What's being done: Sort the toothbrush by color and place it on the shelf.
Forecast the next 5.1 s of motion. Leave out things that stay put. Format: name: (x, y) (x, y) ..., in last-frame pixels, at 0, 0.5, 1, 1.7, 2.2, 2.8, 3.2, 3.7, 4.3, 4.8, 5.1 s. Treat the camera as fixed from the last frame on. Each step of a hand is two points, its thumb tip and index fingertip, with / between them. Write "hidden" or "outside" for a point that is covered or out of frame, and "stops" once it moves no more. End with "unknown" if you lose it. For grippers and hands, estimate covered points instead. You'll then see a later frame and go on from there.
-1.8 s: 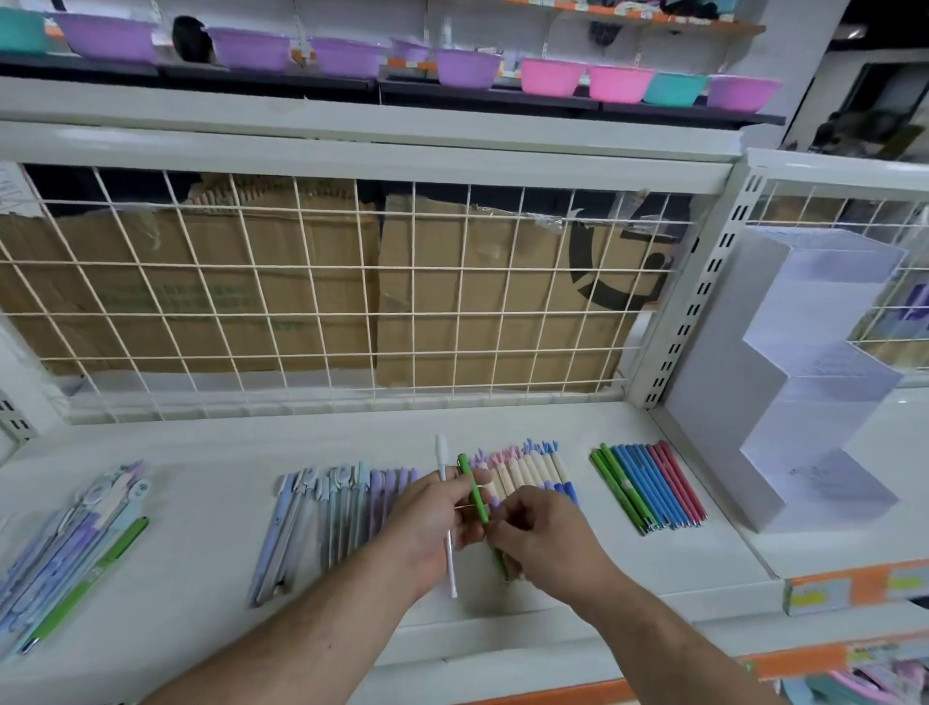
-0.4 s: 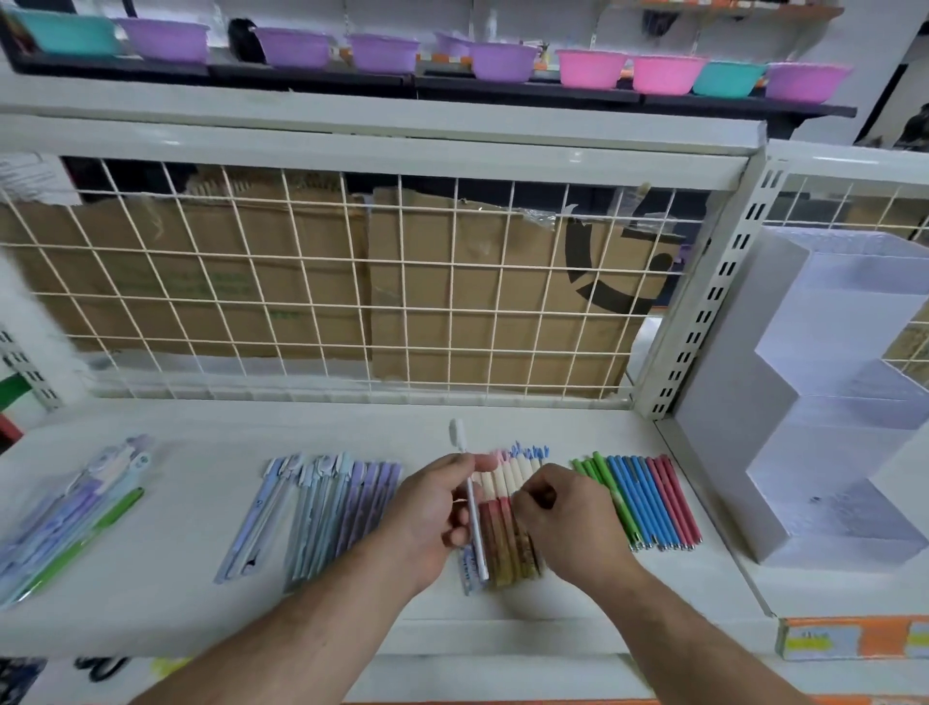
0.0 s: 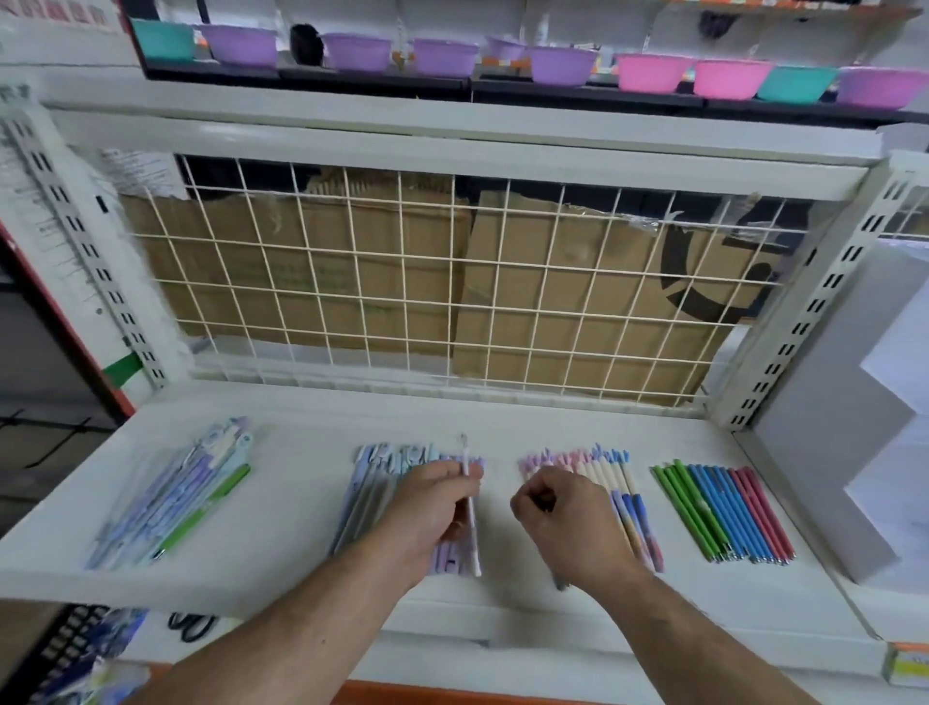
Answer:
white pen: (470, 506) (358, 501) (352, 502) (346, 496) (349, 500) hidden hidden hidden hidden hidden hidden
green pen: (203, 510) (203, 510) (203, 510) (203, 510) (203, 510) (215, 497) (223, 488) (284, 492) (368, 498) (491, 514) (576, 515)
pair of pale blue pens: hidden hidden hidden hidden hidden hidden (207, 484) (246, 484) (361, 501) (471, 513) (521, 517)
left hand: (476, 482)/(490, 484) (371, 481)/(359, 466) (352, 471)/(357, 469) (353, 475)/(345, 469) (355, 474)/(343, 473) (236, 488)/(224, 468) (221, 491)/(213, 495) (223, 505)/(230, 495) (375, 486)/(375, 490) (484, 499)/(483, 507) (535, 499)/(533, 510)
right hand: (521, 499)/(521, 512) (434, 490)/(432, 509) (413, 490)/(412, 507) (418, 487)/(418, 506) (421, 478)/(417, 490) (351, 489)/(357, 471) (334, 490)/(340, 469) (355, 493)/(355, 479) (382, 513)/(390, 519) (491, 531)/(497, 528) (573, 528)/(579, 527)

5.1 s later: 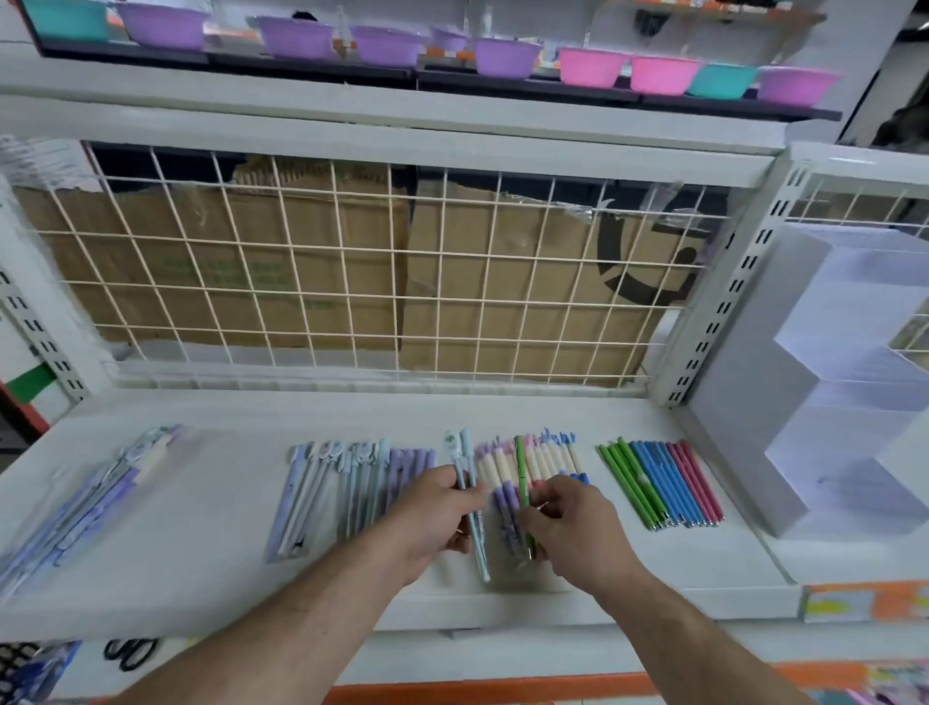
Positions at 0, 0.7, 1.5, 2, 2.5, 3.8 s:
green pen: (524, 497) (641, 479) (627, 485) hidden hidden hidden
pair of pale blue pens: (472, 504) (552, 493) (445, 493) (363, 492) (364, 491) hidden
left hand: (485, 486)/(484, 496) (566, 475)/(567, 487) (457, 500)/(464, 492) (324, 491)/(335, 490) (317, 528)/(338, 503) (277, 492)/(277, 466)
right hand: (523, 510)/(528, 509) (652, 489)/(653, 499) (456, 508)/(464, 511) (374, 510)/(374, 505) (375, 498)/(371, 491) (332, 485)/(342, 461)

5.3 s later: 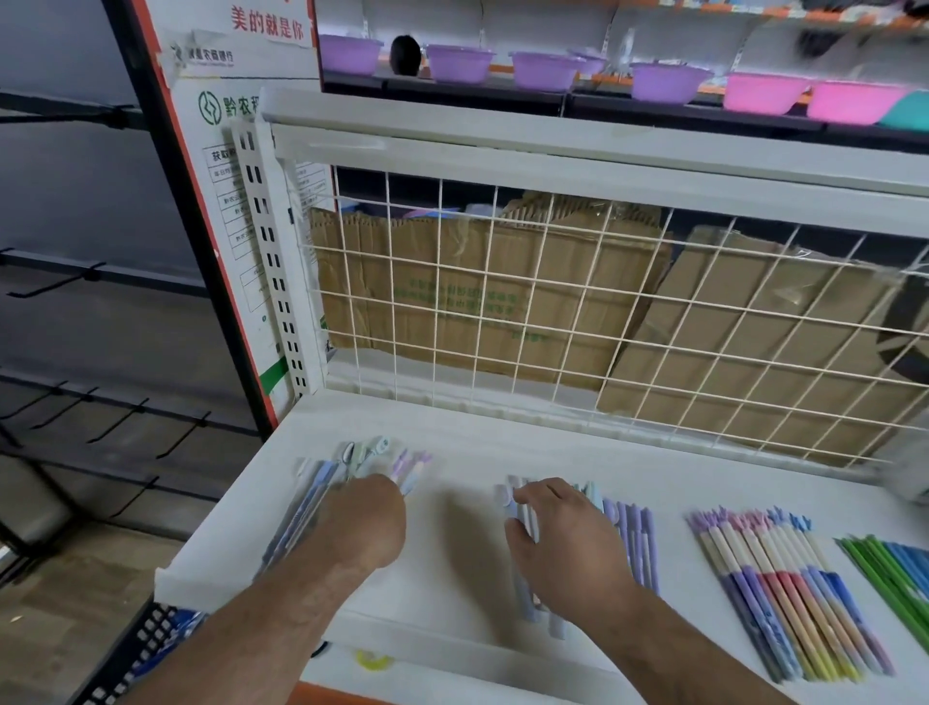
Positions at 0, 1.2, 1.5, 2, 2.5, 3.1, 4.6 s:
cream and purple pens: (392, 491) (707, 541) (733, 565) (736, 584) (733, 582) (720, 592) (720, 592)
pale gray-blue pen: (356, 501) (697, 591) (707, 612) (704, 634) (704, 618) (705, 591) (652, 584)
left hand: (372, 520)/(375, 501) (711, 550)/(708, 553) (713, 572)/(708, 583) (712, 597)/(702, 597) (714, 575)/(713, 585) (721, 551)/(718, 564) (646, 563)/(643, 567)
right hand: (513, 516)/(511, 497) (720, 582)/(734, 591) (735, 599)/(763, 608) (735, 608)/(776, 631) (738, 602)/(761, 603) (732, 584)/(748, 601) (653, 583)/(659, 583)

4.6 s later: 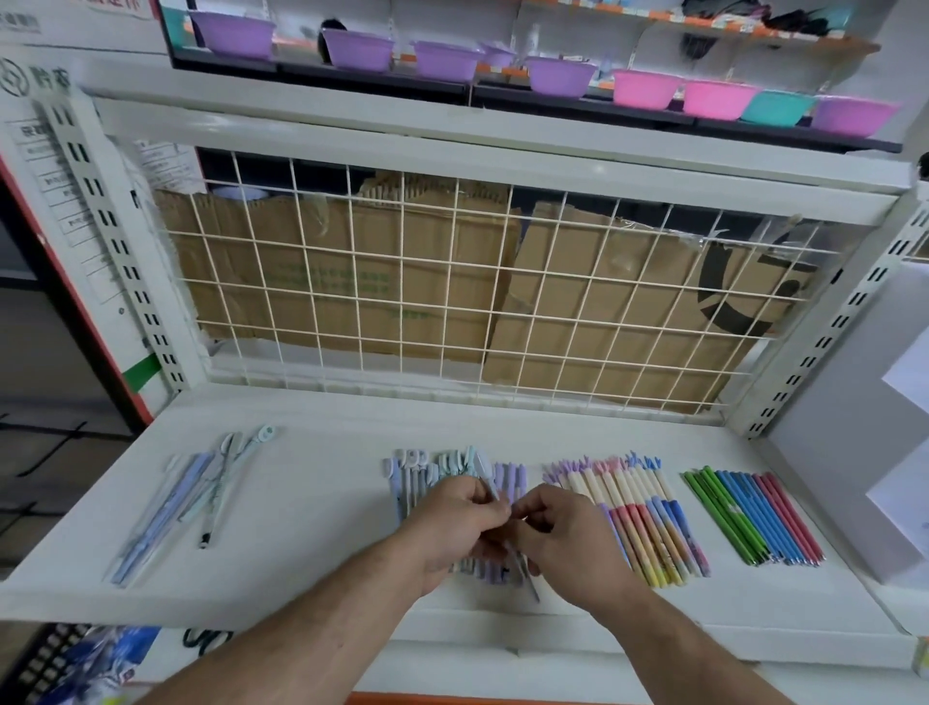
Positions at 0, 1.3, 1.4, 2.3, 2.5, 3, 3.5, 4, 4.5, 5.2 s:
pale gray-blue pen: (507, 526) (402, 520) (401, 521) (420, 510) (422, 511) (418, 514) (410, 508) hidden hidden hidden
mint green pen: (228, 472) (228, 472) (228, 472) (228, 472) (228, 472) (228, 472) (228, 472) (228, 472) (227, 472) (275, 479)
periwinkle blue pen: (163, 517) (163, 517) (163, 517) (163, 517) (163, 517) (163, 517) (163, 517) (163, 517) (163, 502) (231, 496)
left hand: (505, 509)/(502, 513) (359, 509)/(364, 501) (359, 513)/(363, 508) (398, 525)/(417, 517) (399, 514)/(401, 515) (380, 523)/(378, 518) (396, 518)/(391, 523) (327, 495)/(319, 474) (229, 495)/(209, 478) (263, 494)/(252, 488)
right hand: (506, 524)/(510, 524) (409, 530)/(404, 529) (404, 529)/(399, 528) (440, 508)/(438, 515) (434, 511)/(436, 516) (426, 517)/(423, 516) (432, 522)/(426, 542) (411, 514)/(414, 495) (359, 527)/(363, 500) (354, 507)/(360, 487)

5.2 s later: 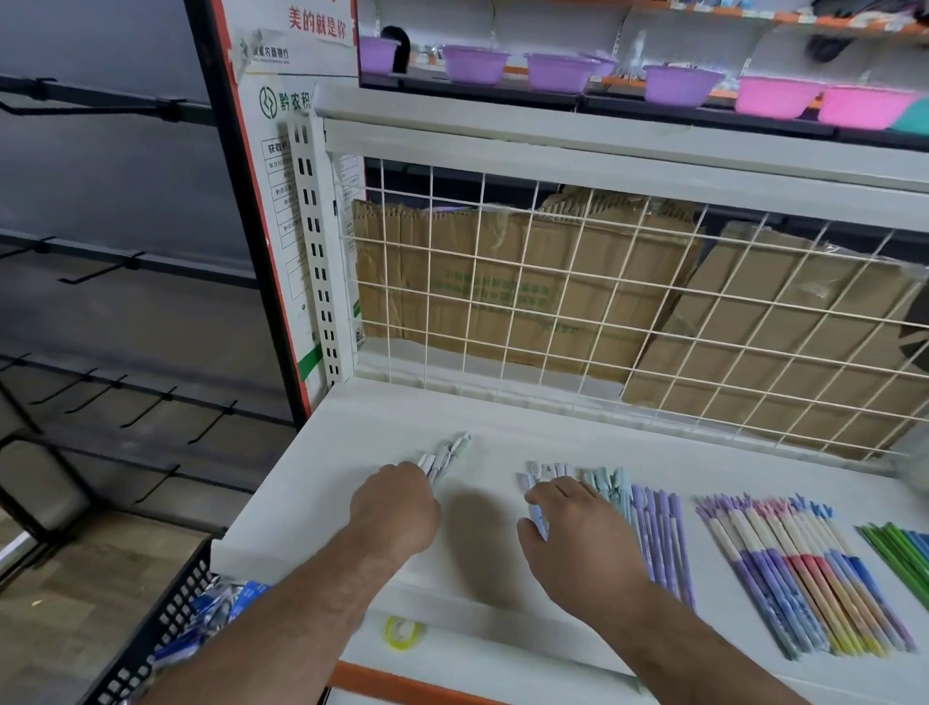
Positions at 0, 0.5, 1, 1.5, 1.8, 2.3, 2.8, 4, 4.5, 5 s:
mint green pen: (430, 477) (448, 479) (590, 495) (637, 510) (629, 526) (621, 528) hidden hidden hidden hidden
pale pen with black tip: hidden hidden (578, 522) (599, 514) (568, 495) (577, 502) (631, 503) (615, 519) hidden hidden
periwinkle blue pen: (396, 488) (434, 490) (554, 542) (574, 543) (550, 529) (552, 535) (594, 538) (504, 533) (551, 529) (585, 538)
translucent gray pen: hidden hidden hidden hidden hidden hidden hidden (517, 509) (570, 513) (604, 523)
white pen: hidden hidden (560, 561) (583, 559) (564, 544) (557, 548) (592, 542) (502, 538) (545, 535) (580, 542)
left hand: (423, 491)/(412, 483) (430, 499)/(427, 476) (581, 545)/(596, 545) (595, 533)/(589, 541) (567, 515)/(568, 523) (575, 523)/(567, 522) (608, 538)/(645, 516) (518, 522)/(534, 512) (568, 522)/(585, 521) (604, 528)/(640, 527)
right hand: (524, 517)/(524, 497) (558, 523)/(559, 522) (600, 514)/(604, 540) (642, 538)/(640, 553) (641, 545)/(647, 565) (625, 523)/(627, 536) (595, 497)/(618, 522) (608, 519)/(622, 542) (597, 499)/(597, 513) (602, 508)/(610, 495)

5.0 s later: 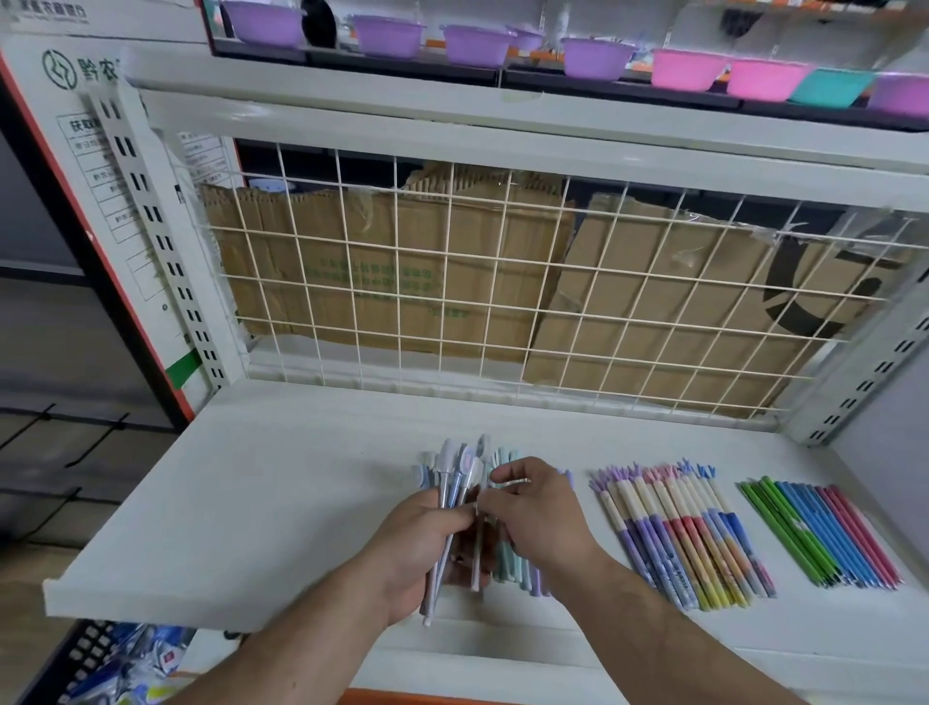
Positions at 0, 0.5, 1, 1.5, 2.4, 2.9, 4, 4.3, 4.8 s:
periwinkle blue pen: (443, 533) (428, 520) (426, 522) (375, 507) (391, 508) (414, 504) (428, 520) (419, 525) (409, 542)
translucent gray pen: (479, 512) (465, 531) (432, 537) (438, 508) (444, 510) (439, 513) hidden hidden hidden
white pen: (437, 538) (421, 535) (414, 537) (365, 517) (381, 522) (399, 519) (378, 511) (392, 517) (434, 510)
left hand: (479, 517)/(506, 514) (430, 494)/(450, 507) (433, 503)/(453, 510) (374, 484)/(397, 482) (392, 497)/(405, 492) (413, 499)/(426, 491) (390, 484)/(395, 485) (395, 503)/(405, 483) (404, 506)/(415, 488)
right hand: (481, 496)/(491, 481) (467, 517)/(477, 520) (420, 537)/(434, 538) (443, 507)/(445, 507) (456, 487)/(448, 490) (439, 497)/(439, 508) (439, 530)/(434, 525) (430, 529)/(424, 533) (464, 523)/(458, 525)

